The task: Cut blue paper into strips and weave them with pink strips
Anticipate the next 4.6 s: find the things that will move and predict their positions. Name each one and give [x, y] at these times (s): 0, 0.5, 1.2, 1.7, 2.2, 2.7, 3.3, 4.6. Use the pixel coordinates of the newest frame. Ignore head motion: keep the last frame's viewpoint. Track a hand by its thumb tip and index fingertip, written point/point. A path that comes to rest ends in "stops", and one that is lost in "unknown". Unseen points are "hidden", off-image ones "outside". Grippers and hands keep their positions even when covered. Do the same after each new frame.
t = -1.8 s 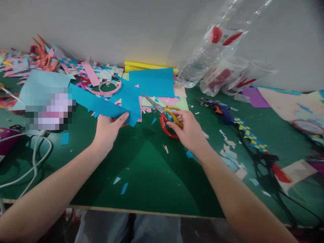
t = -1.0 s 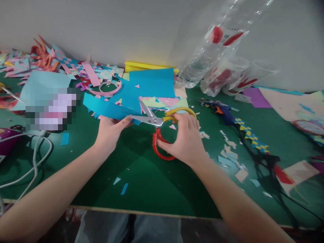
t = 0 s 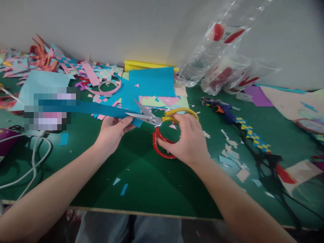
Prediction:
long blue paper strip: [94, 109] [105, 105] [101, 105] [104, 105] [101, 105] [104, 105] stops
right hand: [157, 136]/[168, 117] [158, 137]/[166, 118] [158, 136]/[166, 119] [159, 136]/[165, 120] [159, 136]/[165, 120] [164, 132]/[169, 120] [159, 135]/[170, 116] [162, 132]/[169, 117]

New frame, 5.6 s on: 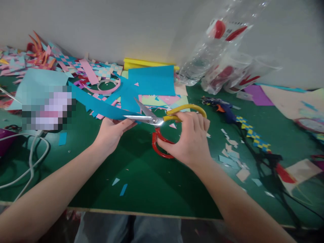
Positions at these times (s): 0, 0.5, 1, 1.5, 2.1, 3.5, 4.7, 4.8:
red and yellow handled scissors: [160, 122] [160, 121] [159, 120] [159, 120] [171, 111] [168, 112] stops
long blue paper strip: [102, 107] [93, 114] [95, 109] [108, 107] [115, 109] [129, 117] [130, 129] [130, 131]
left hand: [135, 117]/[129, 105] [135, 117]/[130, 119] [135, 117]/[131, 115] [135, 117]/[132, 107] [136, 119]/[133, 111] [146, 127]/[146, 126] [136, 112]/[137, 114] [133, 111]/[136, 113]
right hand: [158, 135]/[170, 115] [159, 133]/[170, 117] [160, 132]/[169, 116] [161, 133]/[168, 117] [170, 125]/[177, 112] [156, 134]/[157, 126] [137, 131]/[139, 130] [134, 128]/[137, 131]

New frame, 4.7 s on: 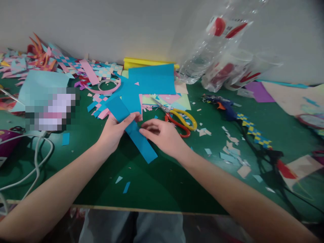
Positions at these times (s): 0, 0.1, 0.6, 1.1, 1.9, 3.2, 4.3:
long blue paper strip: [132, 128] [132, 130] [128, 134] [126, 147] [133, 143] [145, 130] [153, 118]
left hand: [137, 112]/[138, 114] [135, 111]/[138, 113] [126, 116]/[131, 113] [147, 126]/[141, 134] [145, 133]/[149, 137] [146, 133]/[147, 143] [143, 131]/[145, 139]
right hand: [139, 130]/[141, 129] [136, 128]/[138, 130] [132, 134]/[138, 137] [142, 123]/[138, 125] [149, 116]/[143, 122] [155, 112]/[153, 116] [154, 112]/[153, 116]

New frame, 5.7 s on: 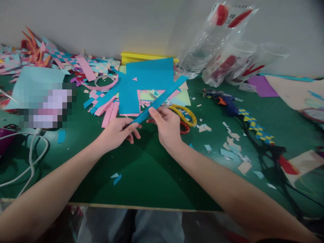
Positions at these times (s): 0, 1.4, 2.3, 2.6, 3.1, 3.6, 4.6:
long blue paper strip: [159, 101] [179, 111] [182, 113] [182, 112] [180, 109] [151, 103] [134, 132]
left hand: [138, 124]/[140, 131] [136, 118]/[129, 116] [136, 118]/[134, 118] [135, 120]/[131, 121] [137, 120]/[132, 111] [136, 117]/[138, 110] [139, 119]/[131, 121]
right hand: [148, 108]/[147, 112] [144, 112]/[146, 112] [142, 114]/[143, 115] [142, 115]/[143, 115] [140, 117]/[141, 117] [133, 125]/[141, 135] [131, 127]/[141, 139]

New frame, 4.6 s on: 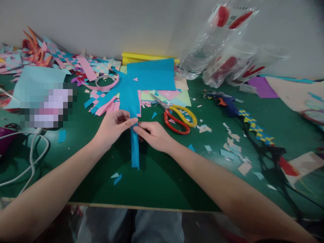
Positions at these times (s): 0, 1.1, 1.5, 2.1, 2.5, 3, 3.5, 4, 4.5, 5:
long blue paper strip: [134, 132] [132, 165] [130, 166] [130, 167] [129, 167] [128, 167] [126, 162] [125, 149] stops
left hand: [140, 119]/[132, 121] [147, 132]/[135, 138] [147, 132]/[134, 138] [146, 134]/[132, 139] [143, 134]/[132, 139] [143, 134]/[132, 138] [143, 131]/[135, 135] [142, 128]/[139, 131] stops
right hand: [131, 127]/[141, 139] [137, 126]/[146, 131] [137, 125]/[146, 130] [137, 125]/[141, 130] [136, 126]/[139, 129] [137, 126]/[138, 128] [140, 121]/[143, 127] [144, 114]/[146, 117] [139, 120]/[149, 125] [146, 111]/[151, 119]

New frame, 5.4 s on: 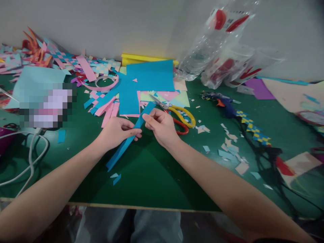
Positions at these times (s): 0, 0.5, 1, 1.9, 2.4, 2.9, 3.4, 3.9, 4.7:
long blue paper strip: [131, 137] [134, 132] [135, 130] [136, 129] [135, 131] [131, 140] [138, 129] [140, 122] [158, 109]
left hand: [143, 132]/[139, 135] [143, 131]/[140, 136] [142, 128]/[143, 134] [142, 128]/[139, 138] [143, 133]/[139, 137] [143, 134]/[136, 138] [142, 133]/[137, 139] [140, 127]/[140, 135] [138, 126]/[140, 135]
right hand: [142, 115]/[150, 122] [139, 119]/[143, 122] [136, 124]/[140, 126] [143, 115]/[146, 123] [145, 113]/[146, 123] [149, 108]/[154, 124] [158, 100]/[155, 113] [135, 120]/[145, 129] [137, 120]/[143, 126]

